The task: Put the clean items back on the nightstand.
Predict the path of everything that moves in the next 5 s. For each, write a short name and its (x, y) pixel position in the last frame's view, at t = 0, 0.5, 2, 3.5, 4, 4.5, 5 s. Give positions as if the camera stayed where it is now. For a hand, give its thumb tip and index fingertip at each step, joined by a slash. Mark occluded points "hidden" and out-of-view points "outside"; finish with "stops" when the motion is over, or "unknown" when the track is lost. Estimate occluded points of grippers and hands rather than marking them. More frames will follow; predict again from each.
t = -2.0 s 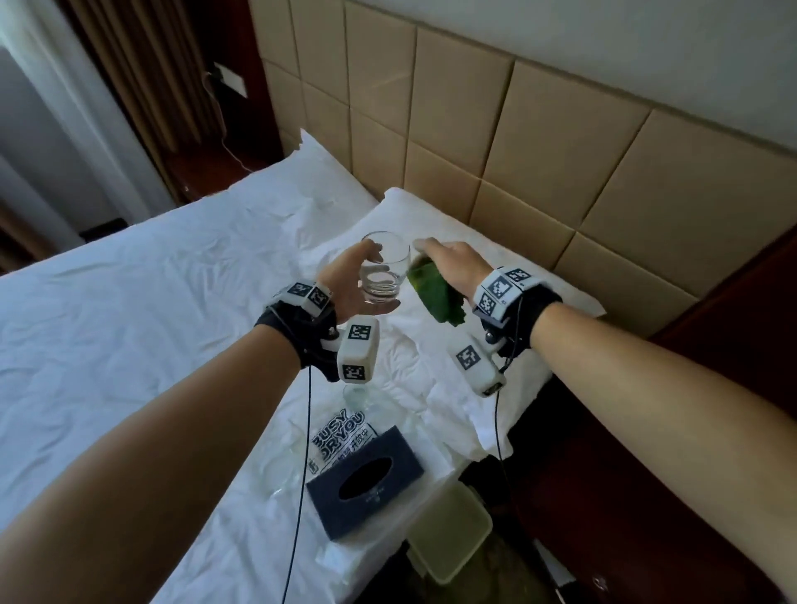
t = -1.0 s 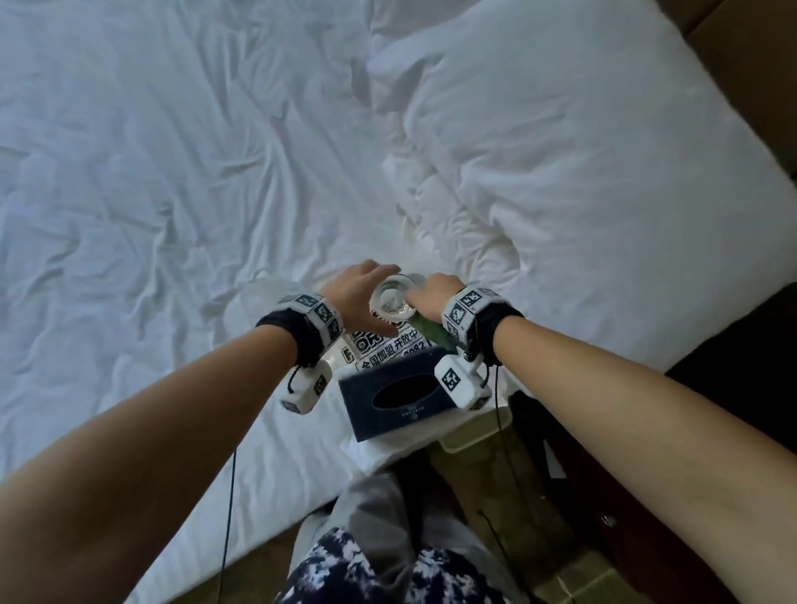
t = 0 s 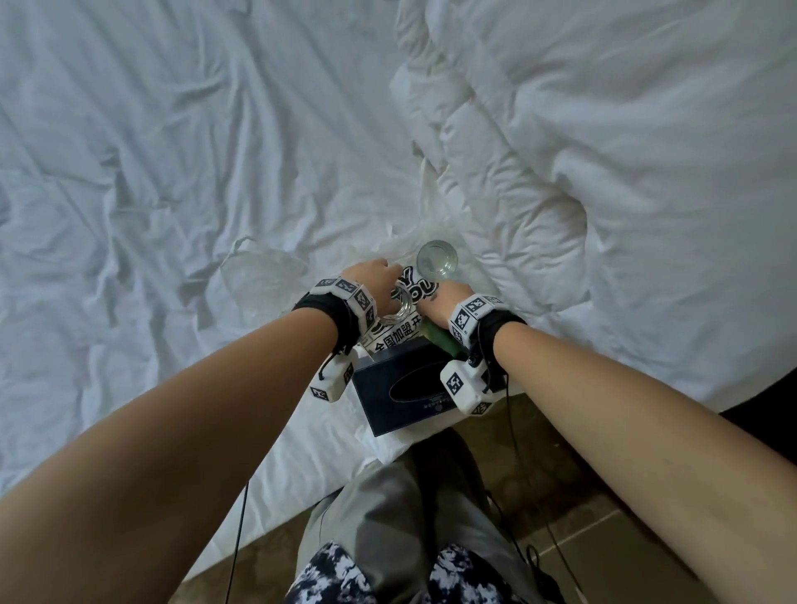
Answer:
clear drinking glass: (398, 303) hidden (388, 329) stops
green cleaning cloth: (438, 336) (455, 304) hidden hidden hidden hidden hidden
left hand: (400, 300)/(395, 273) (424, 272)/(428, 242) unknown
right hand: (419, 302)/(434, 316) (455, 264)/(459, 287) unknown

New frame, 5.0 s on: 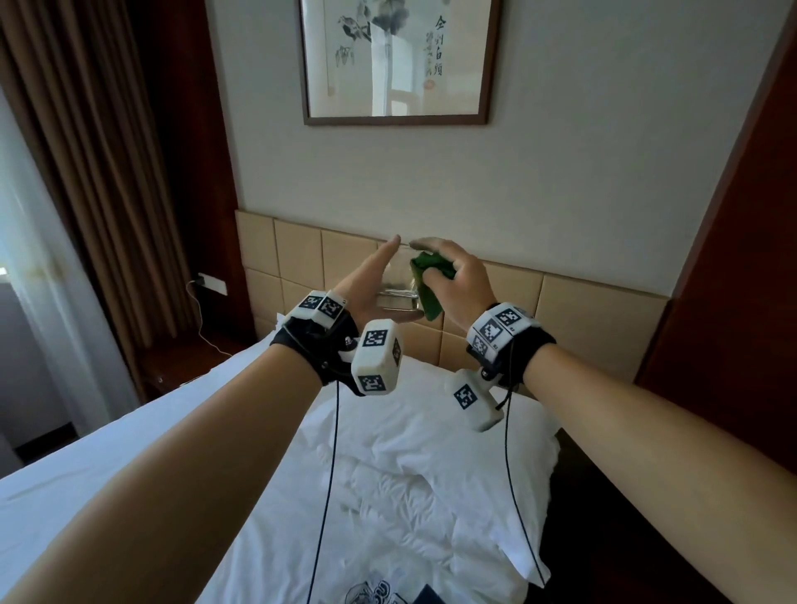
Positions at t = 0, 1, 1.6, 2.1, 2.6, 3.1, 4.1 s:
green cleaning cloth: (430, 279) (441, 261) (430, 269) (402, 305) (428, 266) (420, 265) (415, 285)
left hand: (411, 243)/(421, 275) (421, 317)/(399, 245) (413, 324)/(397, 254) (404, 326)/(389, 256) (410, 320)/(378, 253) (407, 317)/(386, 252) (399, 325)/(386, 258)
right hand: (430, 272)/(412, 245) (437, 257)/(438, 240) (425, 270)/(420, 247) (396, 311)/(385, 293) (416, 259)/(418, 246) (411, 270)/(404, 250) (411, 282)/(397, 273)

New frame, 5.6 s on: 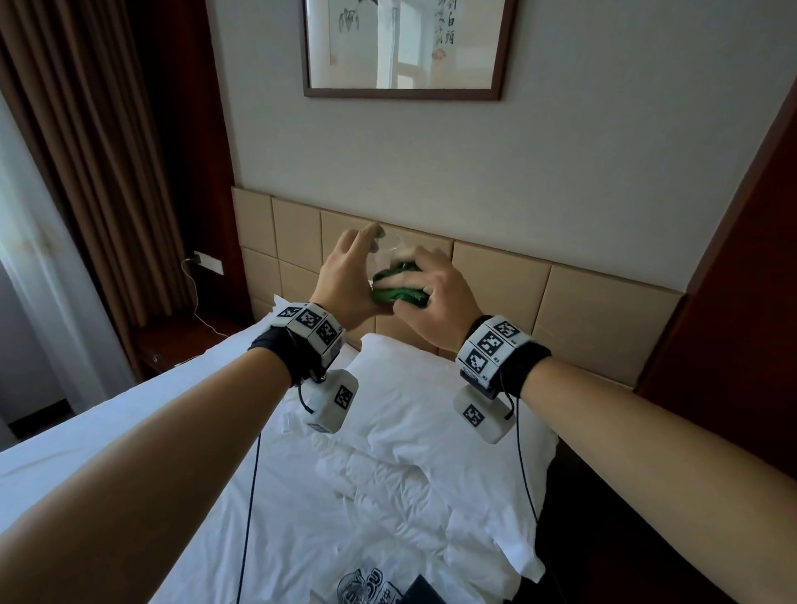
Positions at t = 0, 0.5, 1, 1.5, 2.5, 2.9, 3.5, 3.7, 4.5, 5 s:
clear drinking glass: (389, 263) (384, 271) (378, 272) (391, 273) (390, 282) (385, 274) (376, 272) (386, 275) (379, 266) (383, 274)
green cleaning cloth: (400, 290) (398, 256) (390, 287) (422, 276) (411, 253) (416, 254) (389, 273) (400, 244) (399, 262) (392, 252)
left hand: (409, 305)/(383, 237) (400, 311)/(378, 233) (391, 315)/(371, 244) (413, 314)/(378, 232) (408, 321)/(381, 245) (409, 314)/(370, 244) (400, 310)/(374, 246) (411, 312)/(377, 234) (409, 302)/(372, 232) (408, 308)/(378, 237)
right hand: (398, 299)/(376, 283) (395, 266)/(384, 235) (385, 287)/(369, 278) (417, 270)/(409, 257) (407, 261)/(399, 237) (408, 248)/(401, 242) (378, 282)/(365, 269) (398, 255)/(384, 233) (393, 273)/(382, 252) (388, 260)/(376, 242)

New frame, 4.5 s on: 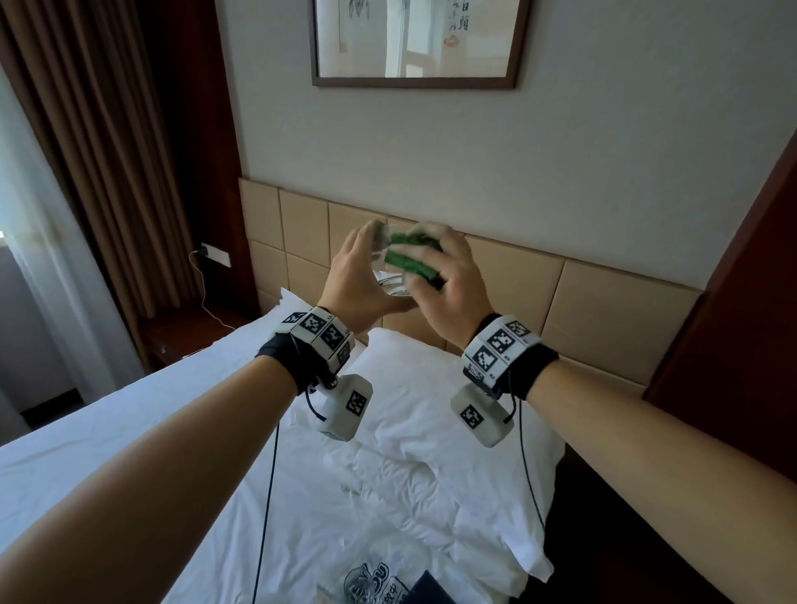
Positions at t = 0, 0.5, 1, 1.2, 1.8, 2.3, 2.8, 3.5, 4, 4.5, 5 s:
clear drinking glass: (392, 262) (396, 270) (391, 264) (392, 262) (393, 262) (392, 271) (384, 262) (403, 264) (396, 275) (372, 265) (375, 283)
green cleaning cloth: (413, 258) (407, 247) (431, 254) (430, 262) (408, 242) (403, 240) (415, 259) (413, 295) (420, 300) (402, 302) (425, 306)
left hand: (423, 299)/(385, 226) (421, 306)/(391, 231) (410, 304)/(385, 230) (417, 300)/(381, 220) (416, 299)/(383, 221) (414, 308)/(381, 226) (409, 299)/(372, 232) (431, 307)/(386, 231) (416, 314)/(380, 242) (390, 302)/(359, 236) (390, 317)/(368, 254)
right hand: (408, 269)/(396, 247) (403, 256)/(390, 237) (430, 252)/(422, 234) (426, 250)/(418, 235) (409, 254)/(396, 230) (406, 249)/(393, 223) (415, 256)/(406, 231) (430, 236)/(385, 272) (423, 244)/(396, 282) (395, 291)/(386, 285) (423, 286)/(411, 286)

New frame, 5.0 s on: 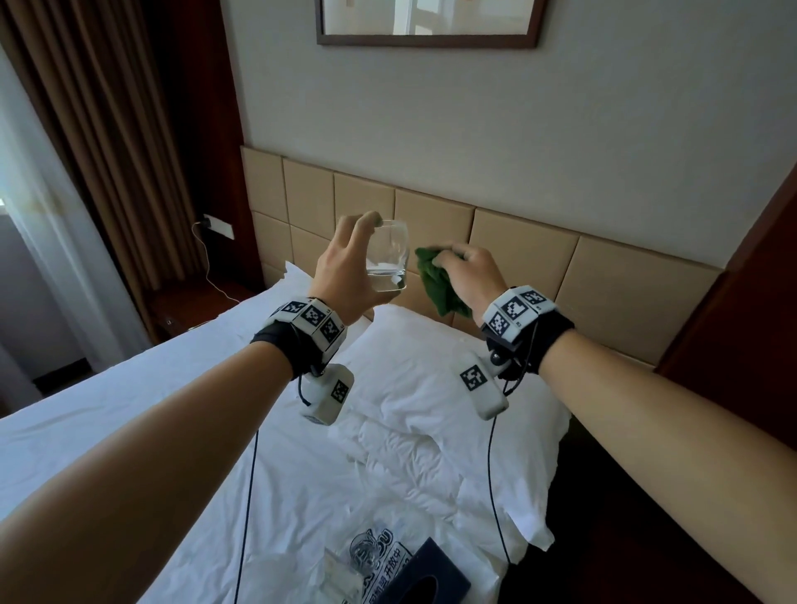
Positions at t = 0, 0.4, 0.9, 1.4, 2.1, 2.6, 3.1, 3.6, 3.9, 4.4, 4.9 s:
clear drinking glass: (387, 255) (412, 294) (429, 358) (405, 444) (387, 520) (386, 533) stops
green cleaning cloth: (438, 280) (457, 303) (465, 368) (431, 448) (408, 521) (413, 548) (429, 563) (419, 551) (441, 557) outside outside
left hand: (402, 291)/(379, 224) (420, 327)/(420, 268) (450, 390)/(434, 353) (395, 436)/(397, 431) (379, 509)/(382, 500) (375, 523)/(376, 514) (394, 534)/(393, 536) (403, 567)/(397, 562) (432, 556)/(422, 550) outside outside
right hand: (437, 259)/(424, 260) (432, 259)/(436, 294) (451, 348)/(456, 357) (418, 429)/(425, 428) (396, 505)/(399, 502) (397, 519)/(402, 513) (421, 542)/(421, 526) (419, 540)/(421, 520) (444, 541)/(445, 522) outside outside

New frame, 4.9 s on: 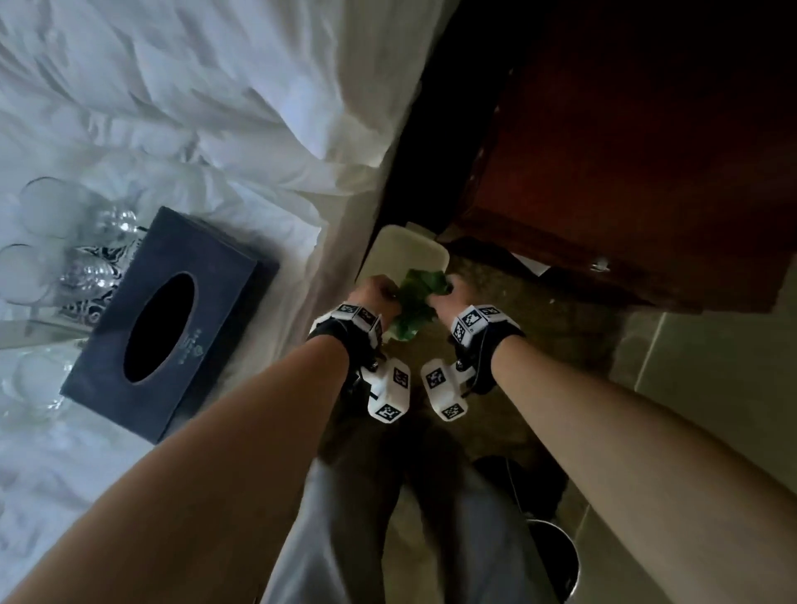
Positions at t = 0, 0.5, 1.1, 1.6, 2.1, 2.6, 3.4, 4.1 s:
green cleaning cloth: (415, 300) (408, 285) stops
dark blue tissue box: (162, 326) (162, 326) (162, 326) (162, 326) (155, 326) (158, 331) (301, 360) (754, 54)
left hand: (394, 306)/(396, 295) (396, 295)/(382, 279) (312, 300)/(302, 256) (127, 393)/(99, 364) (189, 396)/(92, 323) (189, 411)/(100, 327) (284, 485)/(225, 266) (625, 186)/outside
right hand: (419, 299)/(423, 285) (418, 290)/(426, 280) (358, 282)/(344, 247) (209, 318)/(190, 280) (237, 328)/(126, 274) (230, 337)/(105, 290) (391, 451)/(296, 249) (777, 224)/outside

